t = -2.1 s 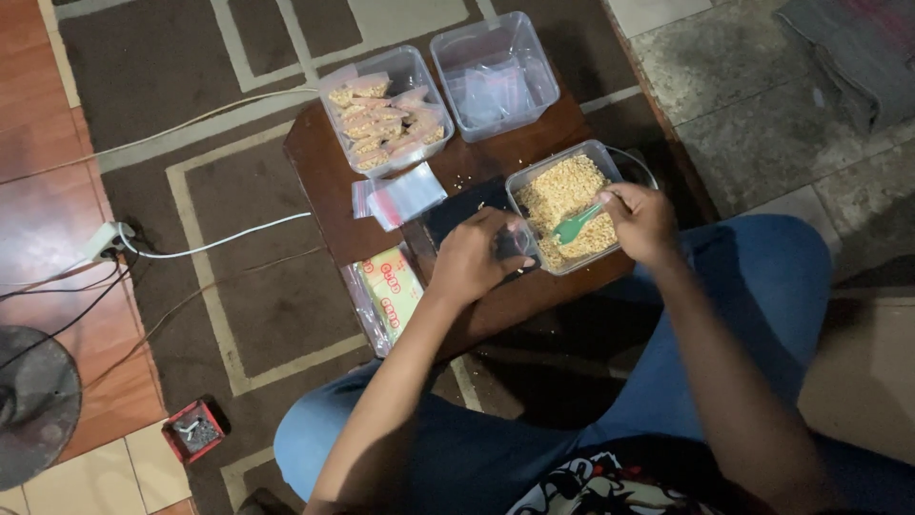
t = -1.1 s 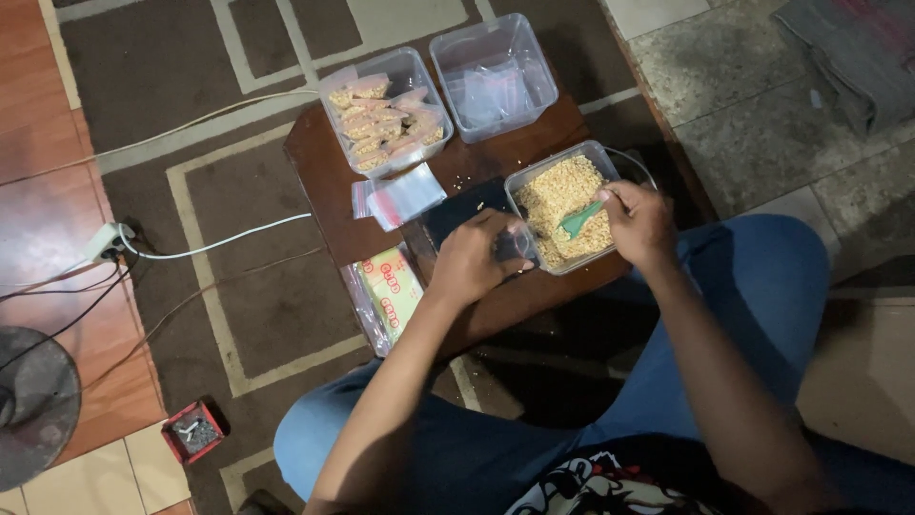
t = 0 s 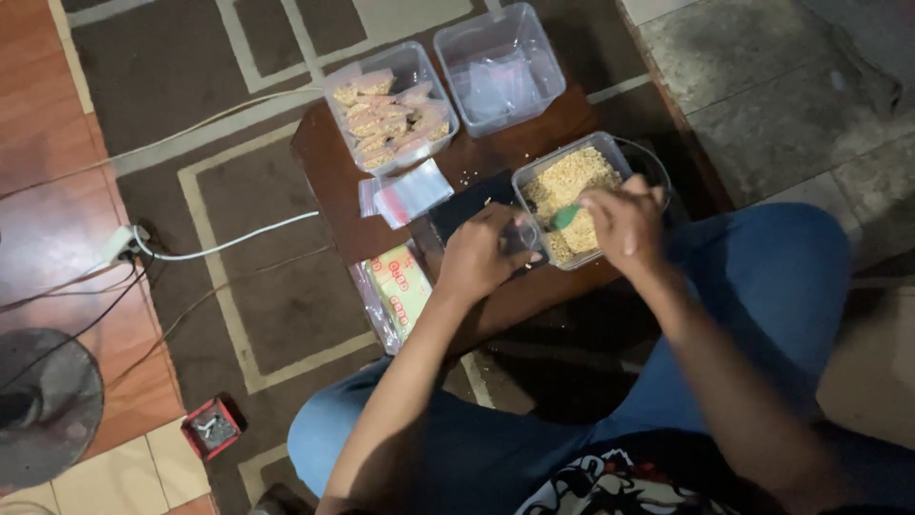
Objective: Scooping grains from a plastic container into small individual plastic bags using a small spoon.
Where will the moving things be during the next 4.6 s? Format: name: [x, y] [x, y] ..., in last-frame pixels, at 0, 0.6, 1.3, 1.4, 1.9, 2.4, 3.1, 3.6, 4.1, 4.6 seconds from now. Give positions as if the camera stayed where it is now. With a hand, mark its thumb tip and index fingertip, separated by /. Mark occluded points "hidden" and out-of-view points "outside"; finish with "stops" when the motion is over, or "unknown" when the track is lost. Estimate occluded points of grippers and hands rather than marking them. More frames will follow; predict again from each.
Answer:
small green plastic spoon: [566, 216] [580, 224] [569, 210] [563, 226] [582, 219] [545, 223] [576, 223] [552, 218] [567, 220] [573, 224]
right hand: [582, 202]/[579, 197] [604, 195]/[596, 199] [587, 193]/[582, 191] [575, 216]/[573, 214] [602, 194]/[599, 194] [566, 206]/[561, 200] [590, 200]/[590, 197] [577, 199]/[571, 195] [580, 207]/[579, 205] [589, 203]/[587, 199]

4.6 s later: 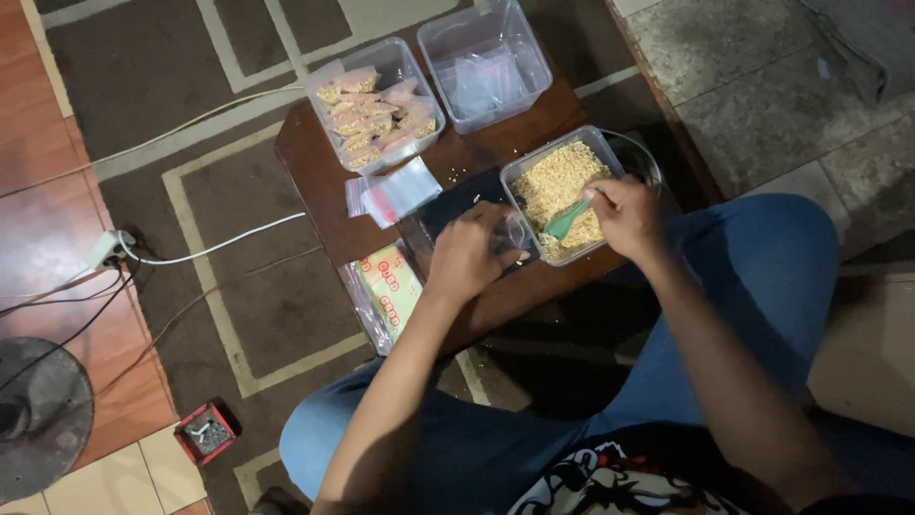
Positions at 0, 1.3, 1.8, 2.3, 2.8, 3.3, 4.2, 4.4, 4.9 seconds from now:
small green plastic spoon: [565, 219] [566, 218] [568, 206] [552, 203] [557, 224] [572, 204] [553, 230] [562, 221] [559, 210]
right hand: [580, 197]/[578, 193] [579, 198]/[577, 189] [598, 180]/[590, 182] [593, 180]/[583, 182] [568, 206]/[567, 201] [598, 178]/[592, 177] [563, 215]/[560, 210] [576, 199]/[574, 194] [588, 183]/[578, 187]

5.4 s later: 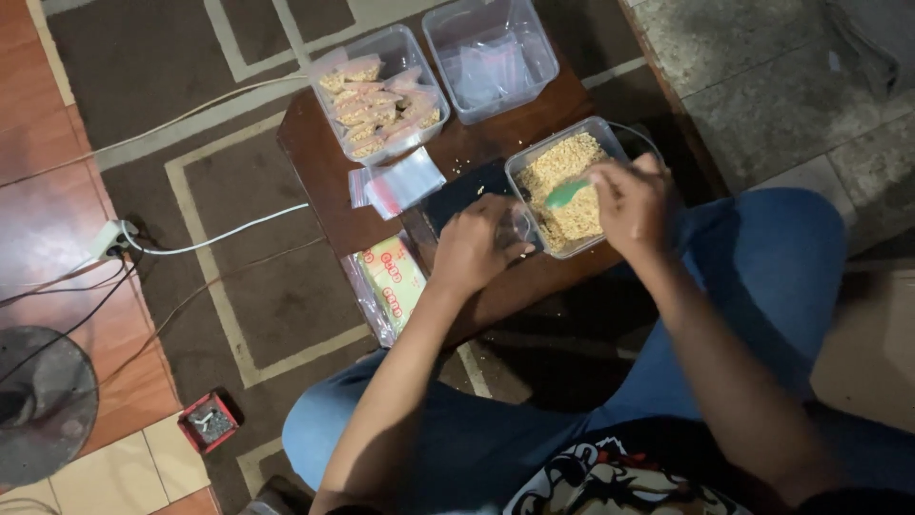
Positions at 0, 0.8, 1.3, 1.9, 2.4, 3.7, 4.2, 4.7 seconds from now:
small green plastic spoon: [565, 193] [574, 200] [561, 199] [575, 210] [536, 219] [542, 215] [558, 226] [580, 201]
right hand: [595, 177]/[591, 172] [605, 172]/[601, 172] [597, 178]/[588, 174] [590, 185]/[586, 181] [560, 202]/[553, 199] [578, 191]/[567, 188] [569, 212]/[566, 207] [608, 174]/[601, 177]

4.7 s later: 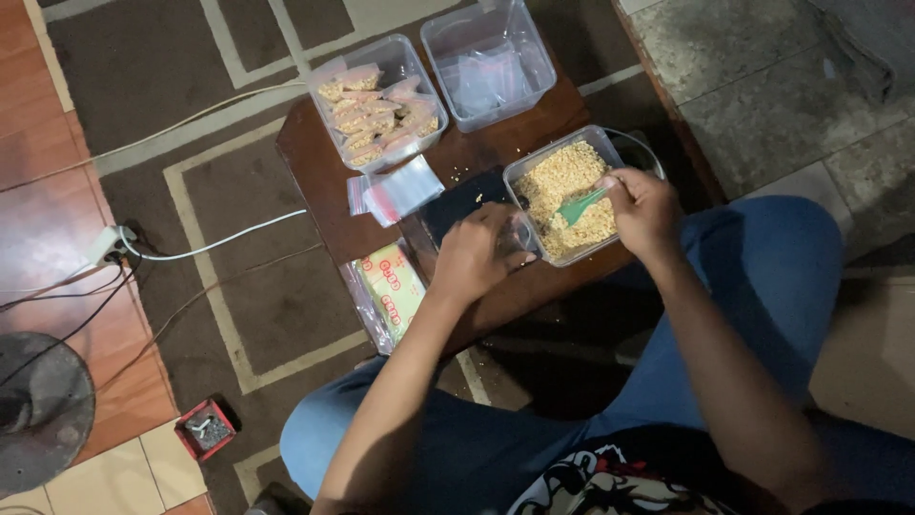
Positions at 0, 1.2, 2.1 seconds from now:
small green plastic spoon: [579, 207] [574, 209] [557, 231]
right hand: [606, 181]/[600, 183] [609, 181]/[598, 182] [573, 214]/[565, 219]

